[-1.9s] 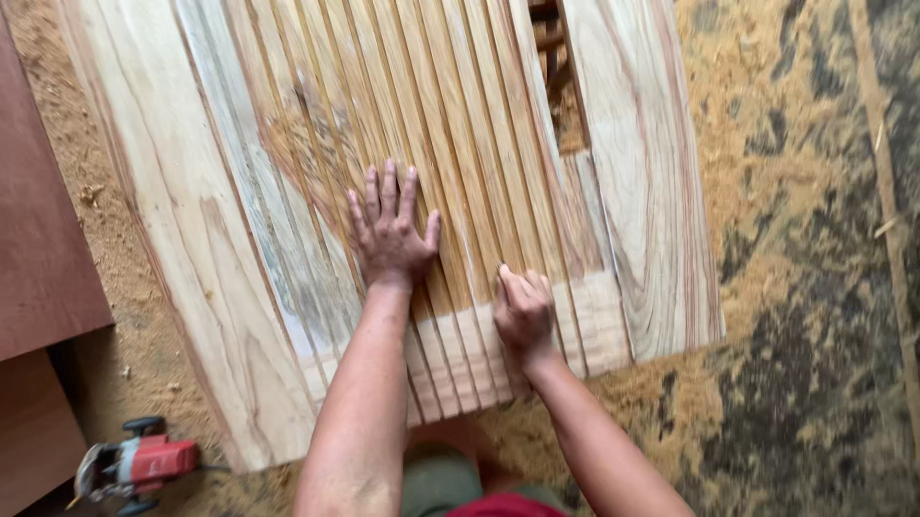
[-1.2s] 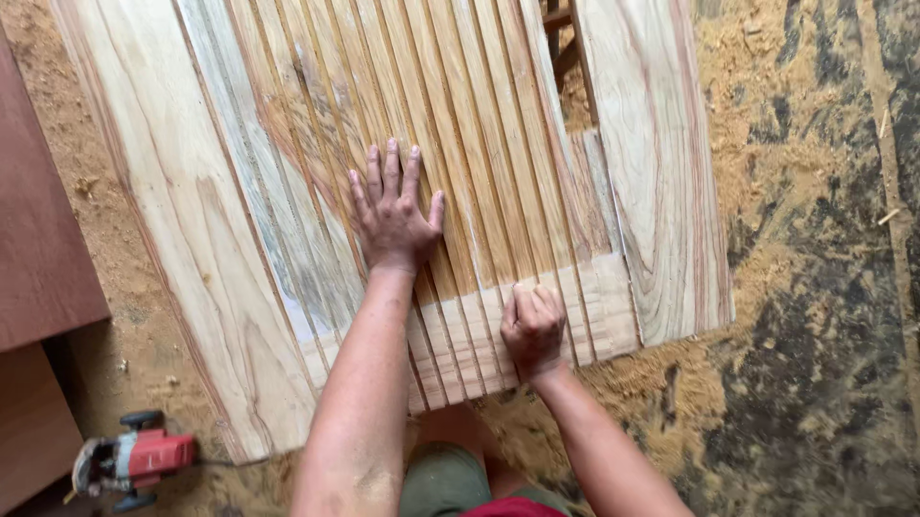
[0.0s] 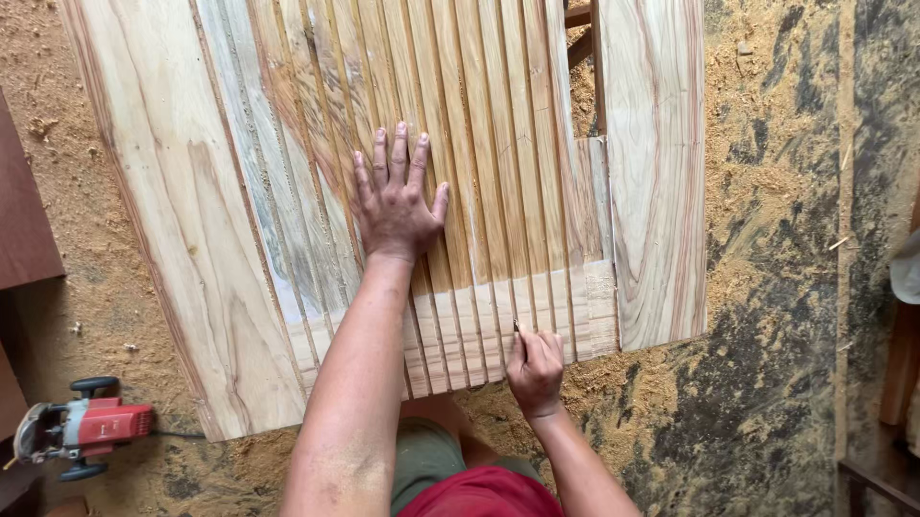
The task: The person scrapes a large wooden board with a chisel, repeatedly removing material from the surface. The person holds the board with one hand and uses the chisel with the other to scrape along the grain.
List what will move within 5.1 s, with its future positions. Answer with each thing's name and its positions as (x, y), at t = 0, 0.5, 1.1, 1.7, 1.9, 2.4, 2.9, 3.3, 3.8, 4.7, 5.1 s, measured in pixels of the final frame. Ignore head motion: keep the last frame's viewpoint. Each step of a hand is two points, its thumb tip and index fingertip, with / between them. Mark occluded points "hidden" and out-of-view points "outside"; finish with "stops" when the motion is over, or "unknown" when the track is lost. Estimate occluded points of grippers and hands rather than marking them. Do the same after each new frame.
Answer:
small thin chisel: (516, 327) (518, 352) (514, 335) (511, 333) (514, 358) (510, 343) (511, 351) (517, 382) (514, 373) (513, 366) (515, 377)
left hand: (444, 186)/(421, 135) (459, 227)/(422, 181) (466, 288)/(432, 248) (465, 295)/(430, 256) stops
right hand: (514, 324)/(512, 328) (518, 358)/(522, 351) (512, 337)/(514, 326) (510, 344)/(512, 337) (512, 349)/(511, 343) (510, 339)/(508, 338) (512, 366)/(513, 358) (516, 390)/(518, 382) (514, 399)/(526, 376) (529, 402)/(519, 375) (524, 400)/(520, 377)

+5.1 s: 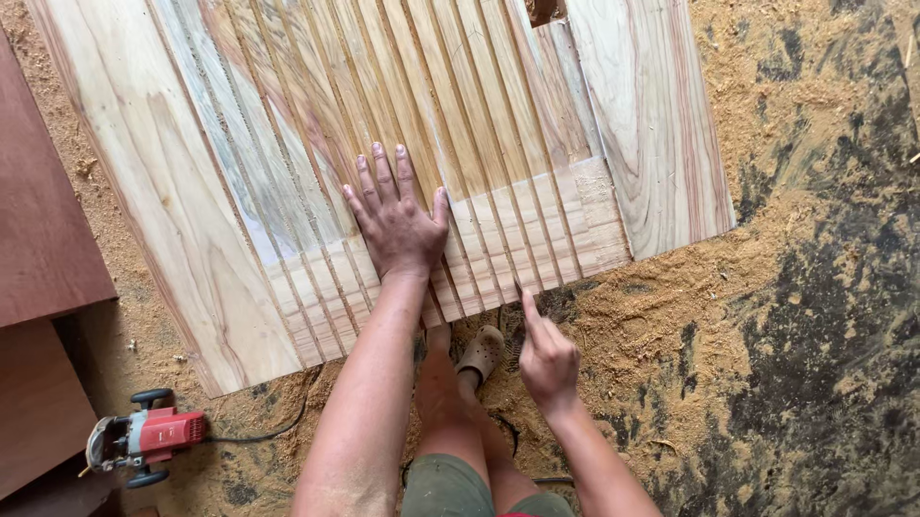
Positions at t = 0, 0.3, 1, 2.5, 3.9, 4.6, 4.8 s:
small thin chisel: (519, 287) (517, 280) (519, 294) (508, 264) (504, 253) (488, 196) (511, 277)
right hand: (534, 314)/(523, 285) (533, 328)/(510, 292) (523, 308)/(526, 287) (514, 263)/(509, 242) (499, 256)/(502, 237) (498, 230)/(494, 211) (503, 266)/(504, 250)

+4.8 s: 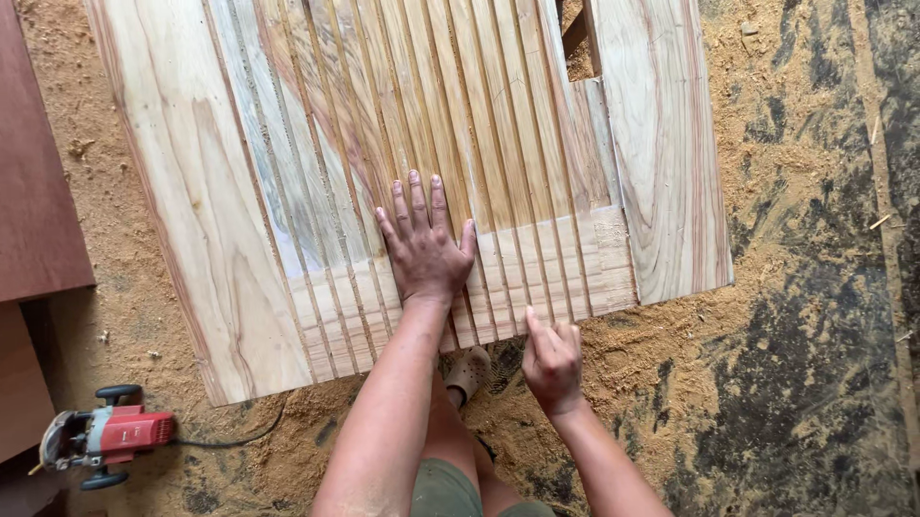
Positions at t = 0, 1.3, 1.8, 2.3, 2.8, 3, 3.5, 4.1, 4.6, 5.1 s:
small thin chisel: (528, 312) (522, 288) (521, 272) (530, 292) (524, 258) (528, 277) (527, 285) (525, 274) (517, 244) (512, 213)
right hand: (521, 300)/(523, 285) (515, 283)/(518, 269) (518, 275)/(519, 258) (539, 294)/(537, 279) (524, 263)/(522, 260) (529, 278)/(526, 280) (526, 284)/(528, 283) (526, 273)/(523, 277) (519, 252)/(517, 256) (517, 222)/(515, 223)

